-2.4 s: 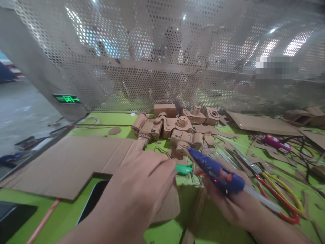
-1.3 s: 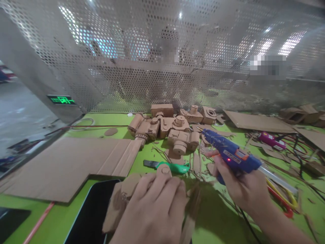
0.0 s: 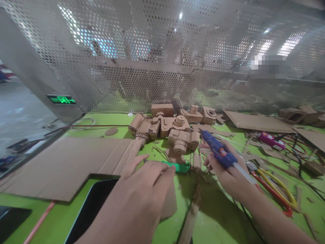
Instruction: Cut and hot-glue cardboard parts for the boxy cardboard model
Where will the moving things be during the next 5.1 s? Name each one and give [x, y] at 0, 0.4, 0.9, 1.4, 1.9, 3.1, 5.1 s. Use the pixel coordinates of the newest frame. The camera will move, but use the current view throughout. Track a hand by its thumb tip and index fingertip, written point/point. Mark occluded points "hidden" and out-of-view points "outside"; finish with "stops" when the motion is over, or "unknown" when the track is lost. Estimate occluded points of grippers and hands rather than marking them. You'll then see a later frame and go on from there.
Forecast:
blue hot glue gun: [218, 149] [231, 157] [231, 162] [226, 175] [221, 181] [220, 189] [229, 166]
small cardboard disc: hidden hidden [163, 151] [166, 156] [167, 161] [166, 163] hidden
left hand: [160, 189]/[176, 175] [157, 143]/[156, 144] [163, 150]/[164, 150] [167, 154]/[167, 155] [170, 157]/[171, 160] [170, 158]/[170, 162] [168, 170]/[164, 171]
right hand: [207, 155]/[206, 147] [217, 161]/[206, 168] [227, 165]/[211, 177] [220, 181]/[209, 196] [211, 193]/[207, 200] [203, 192]/[209, 207] [216, 166]/[216, 188]

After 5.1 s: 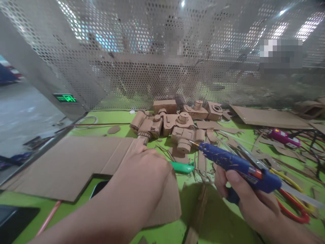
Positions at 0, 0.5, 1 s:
left hand: [172, 171]/[167, 172] [163, 196]/[171, 181] [164, 202]/[170, 191]

